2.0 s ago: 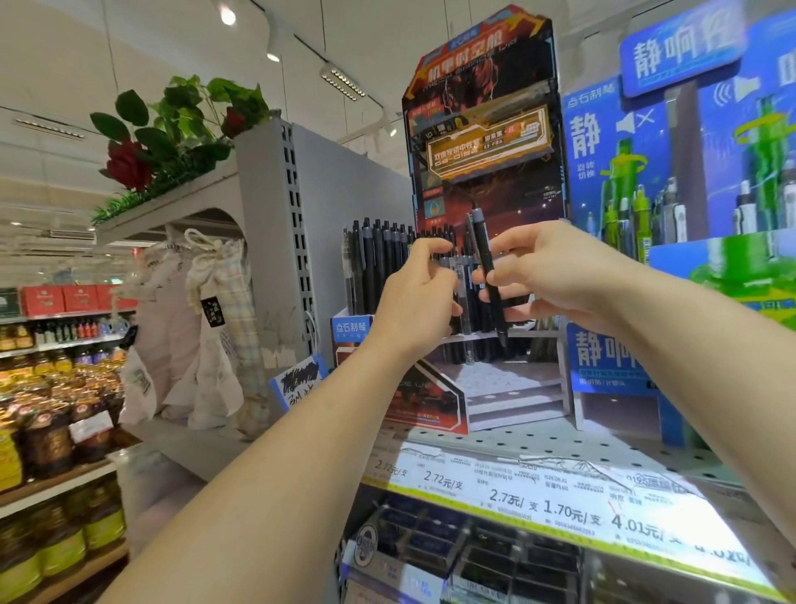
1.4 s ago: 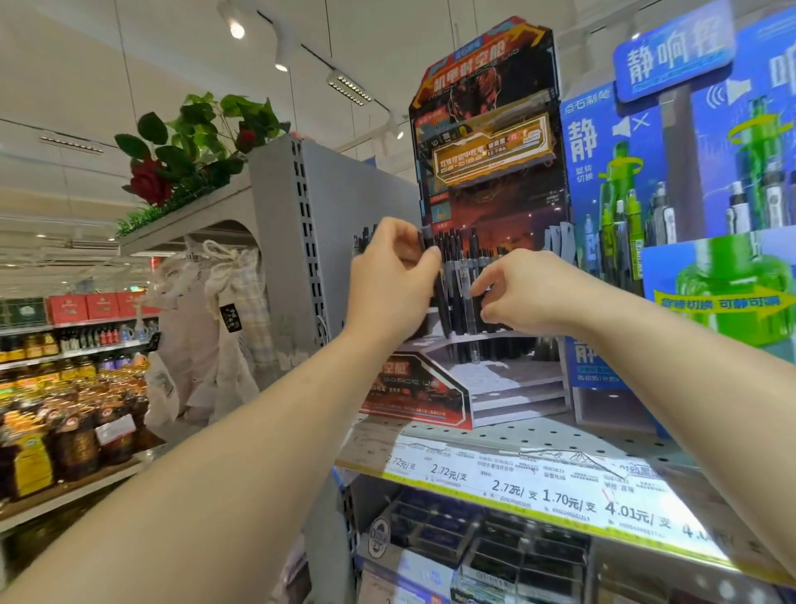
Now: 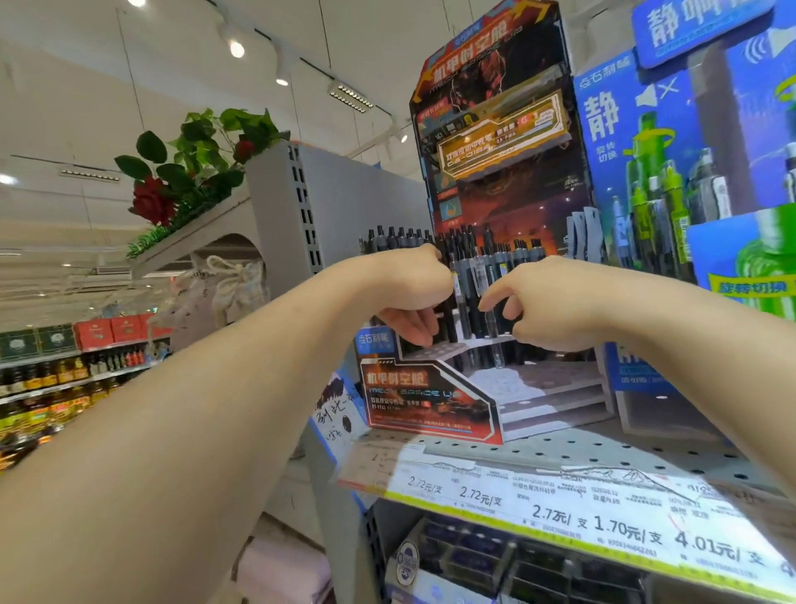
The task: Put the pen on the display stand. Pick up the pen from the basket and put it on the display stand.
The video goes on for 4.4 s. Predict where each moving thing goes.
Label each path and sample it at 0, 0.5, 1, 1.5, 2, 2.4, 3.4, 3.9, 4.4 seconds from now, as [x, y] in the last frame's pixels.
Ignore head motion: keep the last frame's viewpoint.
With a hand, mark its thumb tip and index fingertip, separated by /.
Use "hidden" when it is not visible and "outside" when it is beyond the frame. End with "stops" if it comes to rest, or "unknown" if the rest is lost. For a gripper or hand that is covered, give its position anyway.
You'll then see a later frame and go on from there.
left hand: [434, 291]/[443, 257] [424, 313]/[417, 257] [598, 423]/[590, 372] unknown
right hand: [518, 319]/[471, 304] [480, 302]/[477, 273] outside unknown

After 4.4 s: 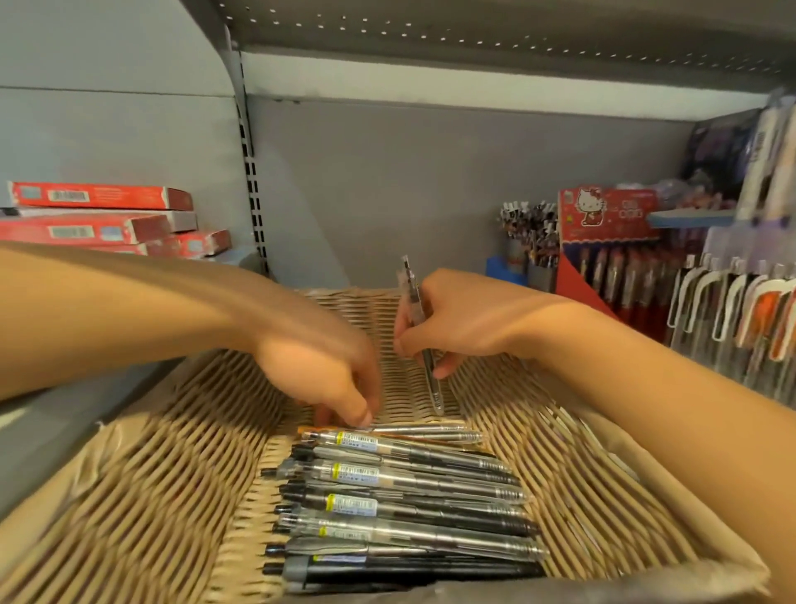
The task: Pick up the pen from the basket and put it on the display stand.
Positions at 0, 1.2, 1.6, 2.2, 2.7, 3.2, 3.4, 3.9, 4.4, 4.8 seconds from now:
bunch of pens: [422, 336] [424, 340] [418, 343] [423, 345] [424, 340] [421, 347] [419, 339] [437, 345] stops
black pen: hidden hidden hidden [366, 417] [376, 377] [398, 345] [403, 333] [428, 344] stops
clear pen: hidden hidden hidden hidden hidden hidden hidden [406, 427] [380, 430] [392, 319]
left hand: [374, 416]/[372, 422] [353, 394]/[344, 388] unknown
right hand: [391, 343]/[398, 348] [387, 330]/[394, 344] [378, 335]/[383, 345] [380, 334]/[394, 345] [382, 333]/[379, 340] [381, 324]/[386, 333] [378, 316]/[388, 333] [395, 316]/[405, 335] [390, 329]/[403, 344] [387, 328]/[408, 333]

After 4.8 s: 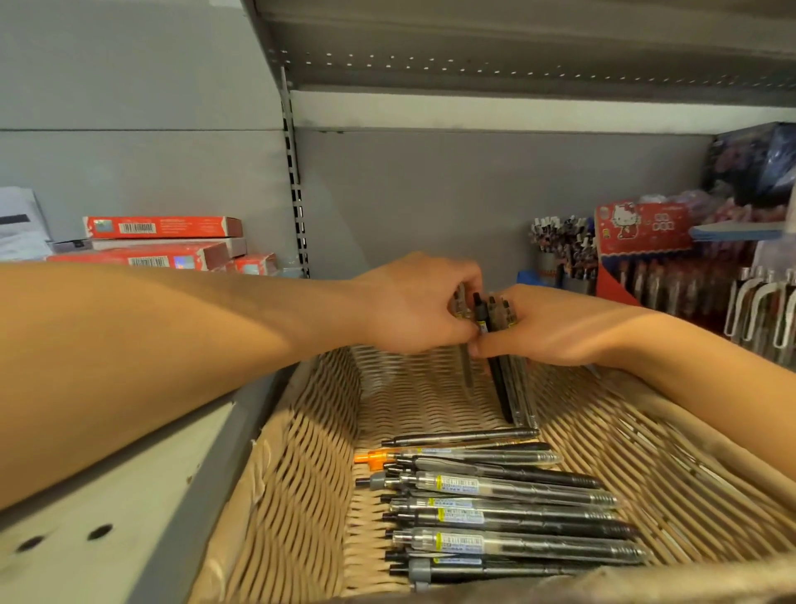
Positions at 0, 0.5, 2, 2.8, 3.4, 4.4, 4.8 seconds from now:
clear pen: [463, 336] [478, 359] [484, 352] hidden hidden hidden hidden
black pen: [460, 437] [460, 437] [480, 377] [488, 367] hidden hidden hidden
orange pen: [448, 456] [448, 456] [448, 456] [448, 456] [443, 452] [480, 356] [477, 365]
left hand: [481, 327]/[478, 305] [440, 316]/[450, 319] [458, 343]/[459, 342] unknown
right hand: [459, 345]/[473, 349] [460, 348]/[467, 348] [460, 350]/[455, 346] [463, 359]/[460, 349] [461, 365]/[458, 349] [465, 350]/[463, 319] [462, 373]/[459, 361]

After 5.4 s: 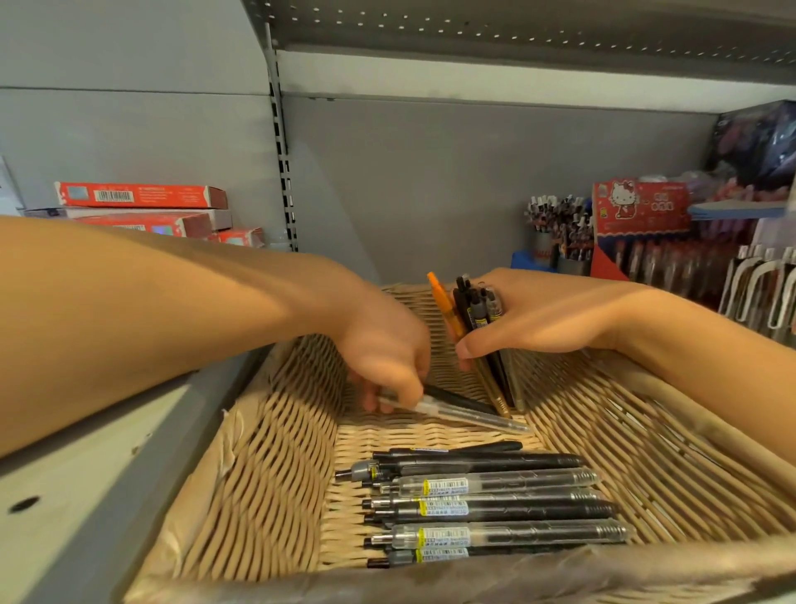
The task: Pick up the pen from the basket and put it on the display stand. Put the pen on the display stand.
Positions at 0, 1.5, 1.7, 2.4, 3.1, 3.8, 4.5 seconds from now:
bunch of pens: [488, 345] [26, 204] [13, 207] outside hidden hidden hidden
orange pen: [468, 344] outside outside outside hidden hidden hidden
clear pen: [454, 412] outside outside outside hidden hidden hidden
left hand: [413, 395]/[398, 402] outside outside outside unknown
right hand: [445, 349]/[453, 349] outside outside outside unknown

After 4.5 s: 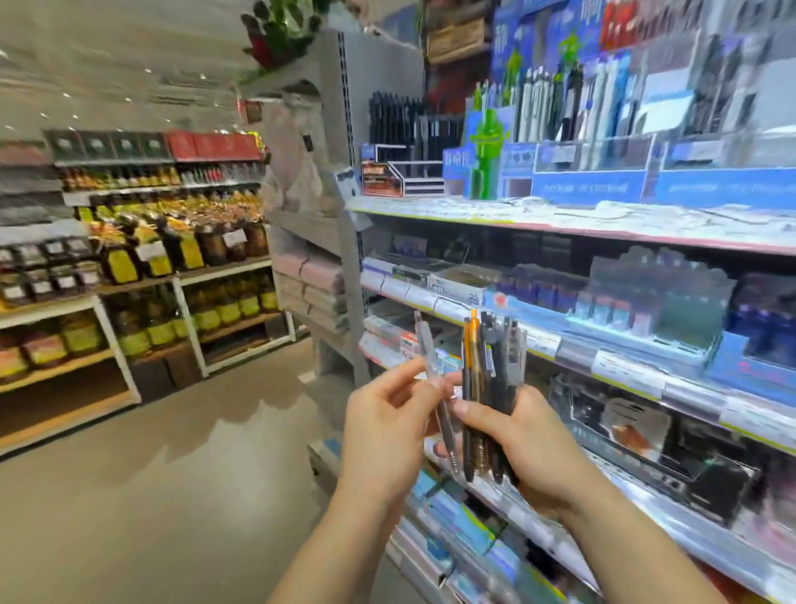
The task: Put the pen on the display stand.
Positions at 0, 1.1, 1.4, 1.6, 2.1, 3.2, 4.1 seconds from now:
bunch of pens: [493, 396] [431, 125] [423, 109] [430, 108] [444, 99] [429, 112] [442, 110]
orange pen: [470, 394] [427, 117] [419, 103] [426, 103] [442, 90] [421, 106] [436, 108]
clear pen: [437, 392] [386, 147] [379, 112] [391, 117] [407, 132] hidden [403, 130]
black pen: hidden [422, 131] [416, 112] [423, 111] [437, 101] [422, 124] [395, 127]
left hand: [439, 380]/[453, 373] [383, 135]/[378, 110] [381, 101]/[370, 66] [395, 99]/[387, 74] [406, 106]/[410, 95] [409, 89]/[405, 82] [399, 106]/[397, 89]
right hand: [446, 403]/[438, 384] [414, 125]/[414, 127] [410, 106]/[409, 108] [417, 102]/[417, 103] [432, 92]/[434, 88] [411, 113]/[412, 109] [427, 107]/[427, 110]

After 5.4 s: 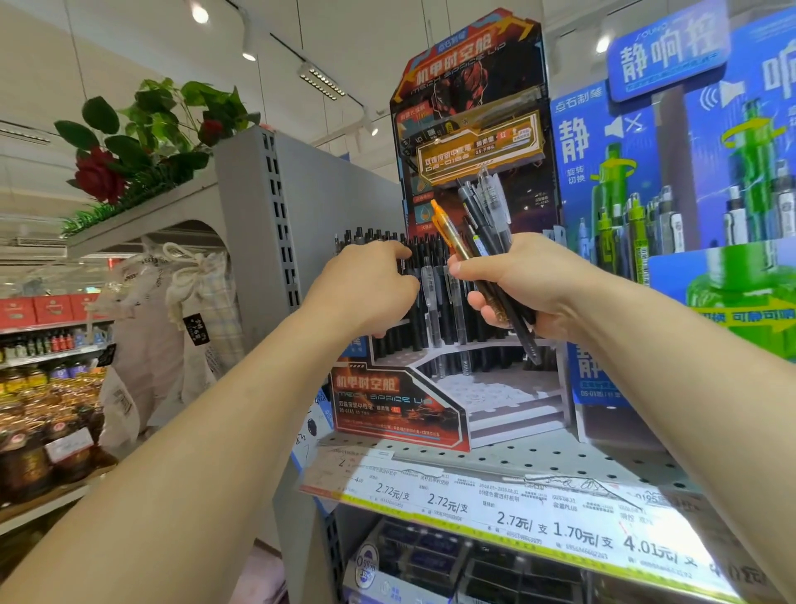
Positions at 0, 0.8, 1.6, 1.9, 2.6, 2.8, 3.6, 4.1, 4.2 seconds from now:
bunch of pens: [493, 264] [493, 266] [495, 262] [496, 264] [496, 262] [485, 273] [471, 279] [481, 275] [480, 277]
orange pen: [475, 268] [377, 238] [414, 293] [417, 295] [424, 305] stops
clear pen: hidden hidden hidden hidden hidden hidden [416, 278] [372, 289] [375, 295]
left hand: [404, 273]/[411, 240] [355, 203]/[324, 179] [400, 264]/[408, 229] [409, 277]/[412, 227] [426, 288]/[427, 245] [415, 273]/[419, 230] [385, 238]/[396, 241] [348, 246]/[321, 215] [363, 252]/[333, 221]
right hand: [446, 266]/[448, 270] [444, 262]/[436, 266] [451, 263]/[439, 261] [453, 262]/[439, 262] [454, 256]/[452, 258] [443, 273]/[433, 276] [426, 278]/[420, 289] [438, 281]/[443, 290] [435, 284]/[448, 293]

